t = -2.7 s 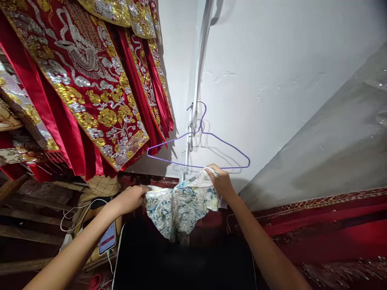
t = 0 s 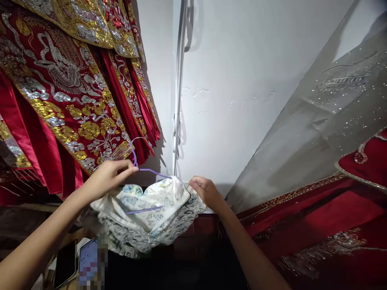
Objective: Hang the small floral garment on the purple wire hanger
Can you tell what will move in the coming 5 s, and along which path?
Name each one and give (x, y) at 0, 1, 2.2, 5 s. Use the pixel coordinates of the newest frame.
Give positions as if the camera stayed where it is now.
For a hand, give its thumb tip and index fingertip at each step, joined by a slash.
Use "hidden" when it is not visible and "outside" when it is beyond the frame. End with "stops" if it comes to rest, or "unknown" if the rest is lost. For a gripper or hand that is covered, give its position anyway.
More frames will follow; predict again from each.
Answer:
small floral garment: (148, 217) (183, 182) (182, 185) (201, 243)
purple wire hanger: (140, 184) (178, 148) stops
left hand: (138, 170)/(134, 175) (173, 208)/(177, 205) (178, 158)/(184, 142) (187, 219)/(182, 235)
right hand: (190, 180)/(192, 189) (212, 200)/(210, 198) (187, 193)/(185, 186) (203, 223)/(203, 232)

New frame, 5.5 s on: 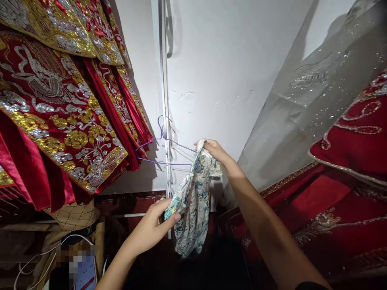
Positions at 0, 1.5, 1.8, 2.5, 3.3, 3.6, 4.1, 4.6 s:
small floral garment: (195, 200) (179, 183) (164, 234) (166, 197) (158, 193) (160, 193) (166, 190) (180, 181)
purple wire hanger: (168, 150) (157, 141) (131, 187) (175, 153) (159, 157) (165, 155) stops
left hand: (179, 215)/(181, 207) (144, 159)/(142, 162) (135, 155)/(138, 159) (132, 185)/(145, 182) (147, 208)/(144, 200) (149, 212)/(150, 208) (155, 220)/(142, 213) (182, 219)/(183, 219)
right hand: (199, 142)/(196, 146) (199, 135)/(189, 136) (174, 199)/(168, 173) (204, 174)/(207, 152) (193, 179)/(194, 154) (183, 201)/(180, 203) (178, 216)/(179, 226) (180, 212)/(180, 227)

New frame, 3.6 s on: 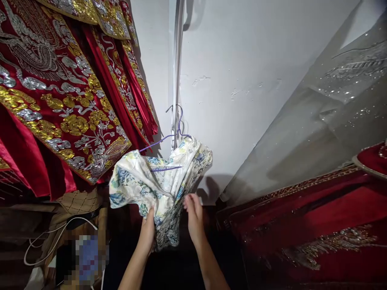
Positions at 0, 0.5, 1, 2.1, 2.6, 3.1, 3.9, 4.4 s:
small floral garment: (163, 187) (170, 184) (185, 177) (176, 183) (179, 177) (188, 224) (180, 202) (176, 201)
left hand: (152, 205)/(153, 201) (158, 215)/(145, 207) (185, 215)/(186, 215) (174, 155)/(175, 158) unknown
right hand: (188, 198)/(184, 200) (181, 212)/(182, 222) (184, 209)/(183, 223) (181, 164)/(178, 173) (178, 190)/(177, 200) (193, 206)/(192, 214) (189, 155)/(185, 151) (200, 167)/(208, 172)

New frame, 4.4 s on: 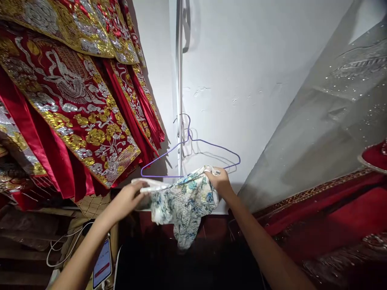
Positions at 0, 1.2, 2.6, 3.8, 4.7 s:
small floral garment: (183, 205) (191, 202) (156, 233) (179, 184) (160, 186)
purple wire hanger: (190, 155) (185, 150) (149, 207) hidden (169, 151)
left hand: (148, 194)/(150, 194) (143, 169)/(144, 167) (130, 196)/(129, 194) (163, 179)/(162, 183) (172, 216)/(176, 215)
right hand: (206, 172)/(214, 177) (231, 156)/(223, 160) (193, 197)/(197, 206) unknown

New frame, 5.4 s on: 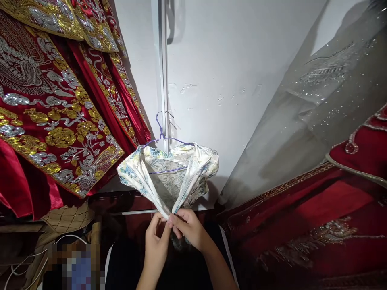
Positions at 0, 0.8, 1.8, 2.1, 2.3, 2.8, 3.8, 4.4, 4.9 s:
small floral garment: (169, 179) (158, 190) (156, 173) (172, 188) (175, 193) (185, 238) (156, 217) (159, 204) (175, 207)
left hand: (173, 221)/(173, 220) (178, 226)/(180, 232) (94, 152)/(101, 156) (126, 197)/(128, 201) (134, 199)/(135, 199) (185, 220)/(188, 212) (117, 200)/(114, 207) (124, 164)/(132, 160) (118, 160)/(122, 154)
right hand: (170, 217)/(170, 228) (172, 150)/(169, 161) (153, 190)/(152, 203) (169, 207)/(169, 223) (176, 227)/(180, 242) unknown

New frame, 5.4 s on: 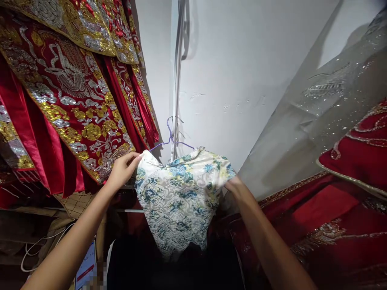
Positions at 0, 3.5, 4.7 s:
small floral garment: (180, 197) (166, 190) (171, 187)
purple wire hanger: (173, 149) (174, 162) (173, 161)
right hand: (217, 155)/(210, 154) (199, 180)/(200, 159) (181, 210)/(179, 224)

